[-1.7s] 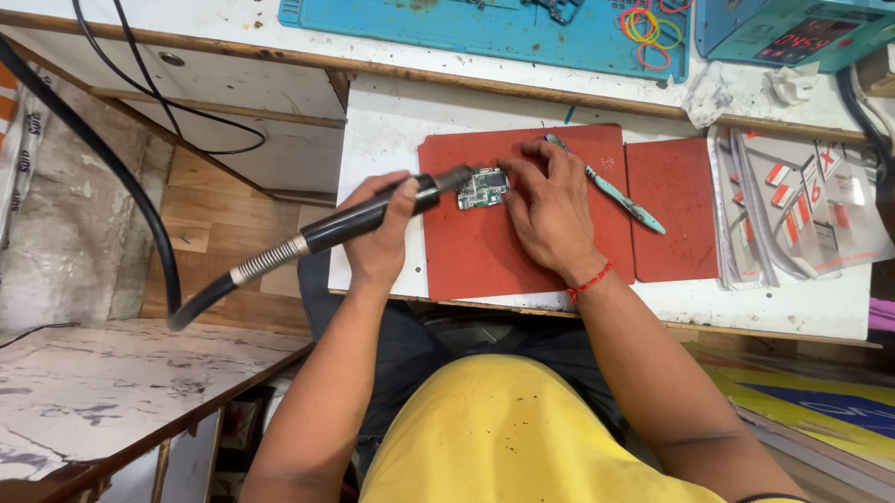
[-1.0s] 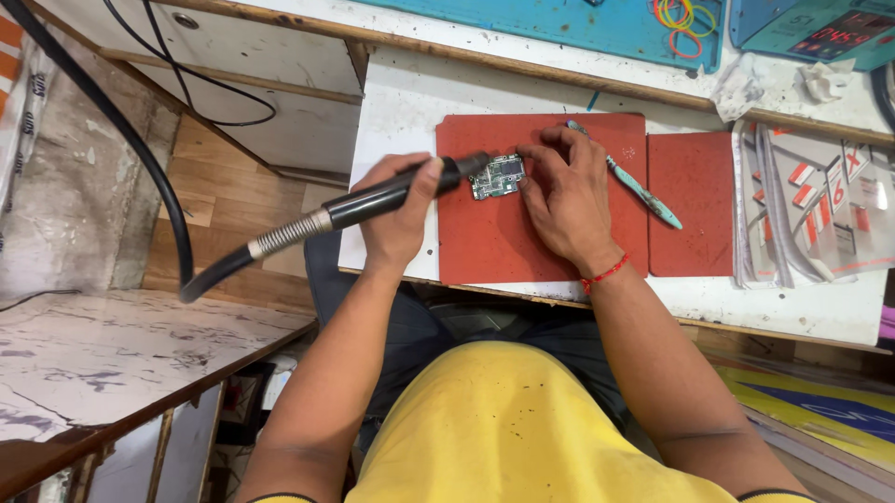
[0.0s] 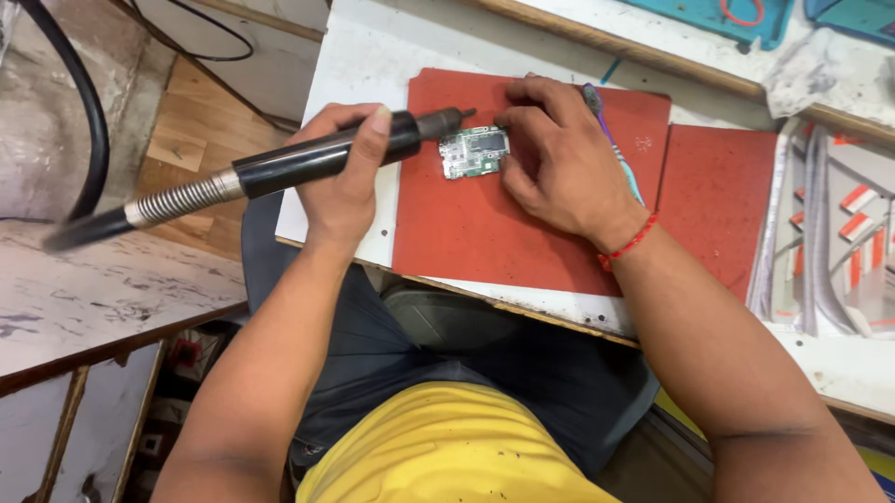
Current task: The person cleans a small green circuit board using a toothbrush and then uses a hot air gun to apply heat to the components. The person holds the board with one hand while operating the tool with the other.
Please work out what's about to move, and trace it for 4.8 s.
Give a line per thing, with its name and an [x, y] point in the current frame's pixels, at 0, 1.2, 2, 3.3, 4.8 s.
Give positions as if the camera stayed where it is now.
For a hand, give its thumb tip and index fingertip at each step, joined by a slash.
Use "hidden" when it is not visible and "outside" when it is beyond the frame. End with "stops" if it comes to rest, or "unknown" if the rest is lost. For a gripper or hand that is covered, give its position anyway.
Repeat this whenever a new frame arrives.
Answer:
black hot air gun: [315, 159] [318, 155] [330, 184] [337, 177] [339, 182]
left hand: [381, 119]/[383, 118] [385, 124]/[389, 120] [405, 157]/[401, 142] [412, 165]/[405, 141] [422, 172]/[410, 140]

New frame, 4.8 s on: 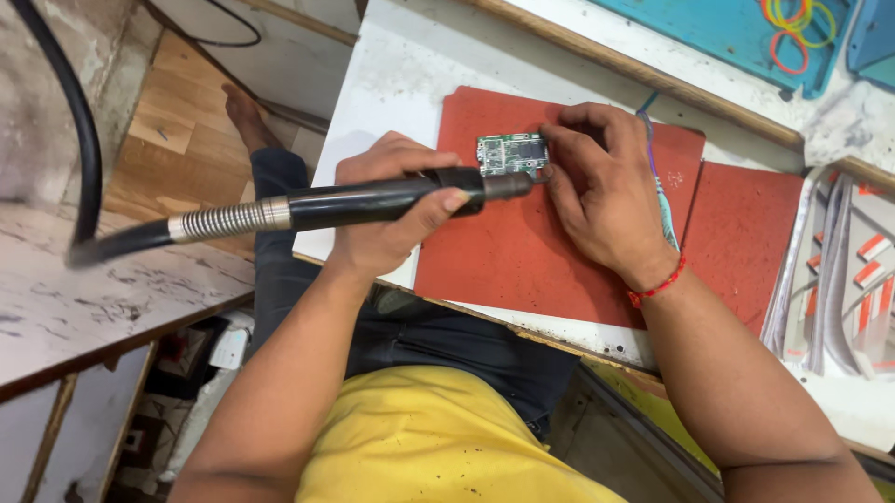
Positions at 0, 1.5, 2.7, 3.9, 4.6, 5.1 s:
black hot air gun: [375, 201] [367, 180] [355, 193] [349, 193] [351, 190] [352, 183]
left hand: [465, 198]/[453, 160] [447, 152]/[428, 130] [434, 175]/[425, 157] [427, 164]/[417, 151] [428, 160]/[414, 146] [433, 154]/[415, 139]
right hand: [550, 170]/[545, 131] [552, 168]/[551, 132] [526, 183]/[539, 127] [550, 178]/[557, 126] [547, 177]/[557, 123] [556, 171]/[555, 131]

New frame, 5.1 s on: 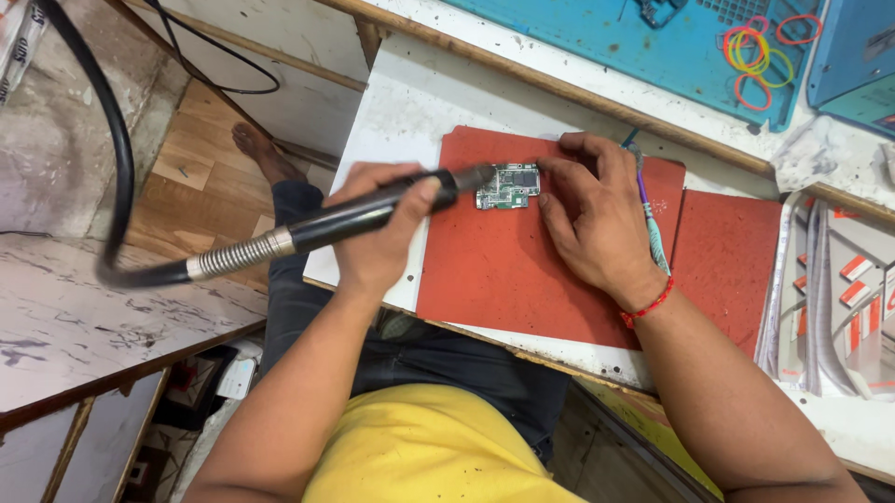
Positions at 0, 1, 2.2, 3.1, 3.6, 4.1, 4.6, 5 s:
black hot air gun: [361, 214] [368, 224] [372, 227] [377, 223] [365, 224] [349, 207] [355, 207] [358, 209]
left hand: [433, 187]/[417, 173] [444, 211]/[431, 186] [449, 216]/[436, 196] [461, 214]/[442, 194] [442, 210]/[432, 189] [415, 172]/[404, 160] [423, 181]/[411, 168] [427, 182]/[413, 167]
right hand: [547, 199]/[544, 163] [546, 196]/[553, 158] [542, 196]/[542, 160] [533, 208]/[530, 165] [539, 198]/[545, 166] [529, 207]/[533, 153] [542, 202]/[546, 150] [541, 204]/[545, 153]

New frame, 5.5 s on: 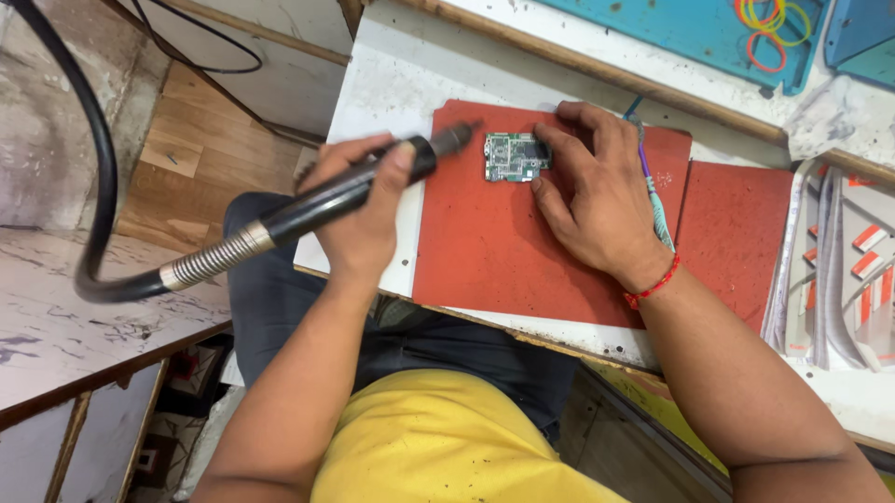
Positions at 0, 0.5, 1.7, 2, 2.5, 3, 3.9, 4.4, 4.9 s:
black hot air gun: [340, 196] [341, 198] [340, 199] [343, 198] [357, 205] [351, 206] [335, 194] [347, 200] [363, 209]
left hand: [409, 156]/[390, 143] [408, 160]/[395, 147] [407, 161]/[396, 152] [415, 164]/[401, 152] [439, 187]/[421, 165] [430, 185]/[415, 163] [404, 157]/[392, 146] [421, 172]/[409, 158] [446, 188]/[426, 167]

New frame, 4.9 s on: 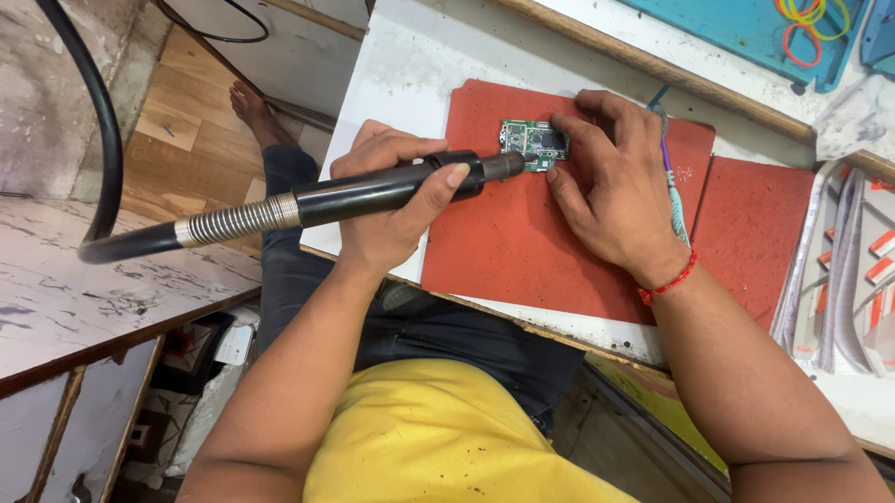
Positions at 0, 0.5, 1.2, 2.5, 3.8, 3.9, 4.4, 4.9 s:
black hot air gun: [378, 191] [356, 183] [351, 172] [345, 179] [370, 193] [360, 183] stops
small green circuit board: [533, 145] [535, 147] [535, 148] [538, 149] [519, 161] stops
left hand: [465, 174]/[444, 151] [431, 149]/[419, 136] [417, 137]/[407, 130] [412, 138]/[398, 130] [455, 182]/[440, 159] [435, 157]/[419, 138] [433, 153]/[419, 138] [444, 160]/[430, 144]

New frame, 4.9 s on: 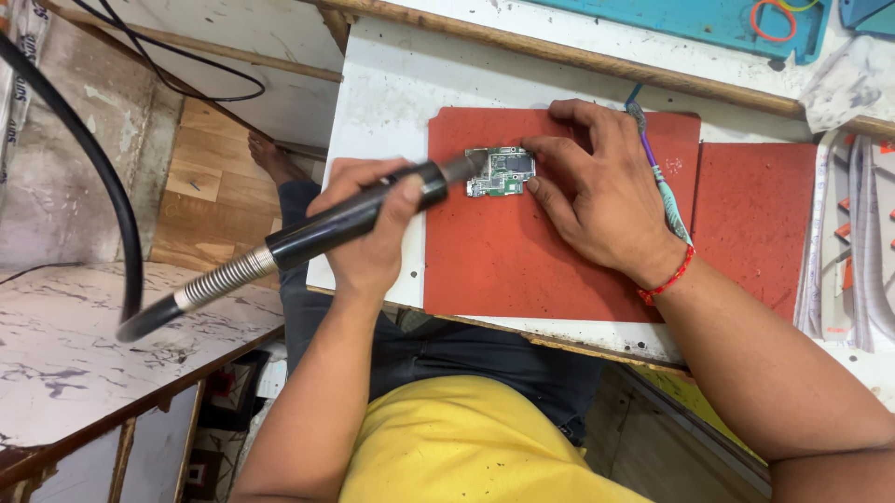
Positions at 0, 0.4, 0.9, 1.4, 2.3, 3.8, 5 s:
black hot air gun: [347, 219] [356, 225] [356, 220] [364, 228] [355, 226] [359, 231] [353, 223]
left hand: [417, 186]/[406, 171] [429, 193]/[409, 174] [424, 188]/[408, 172] [447, 210]/[433, 188] [428, 204]/[418, 182] [438, 209]/[427, 195] [428, 194]/[418, 181]

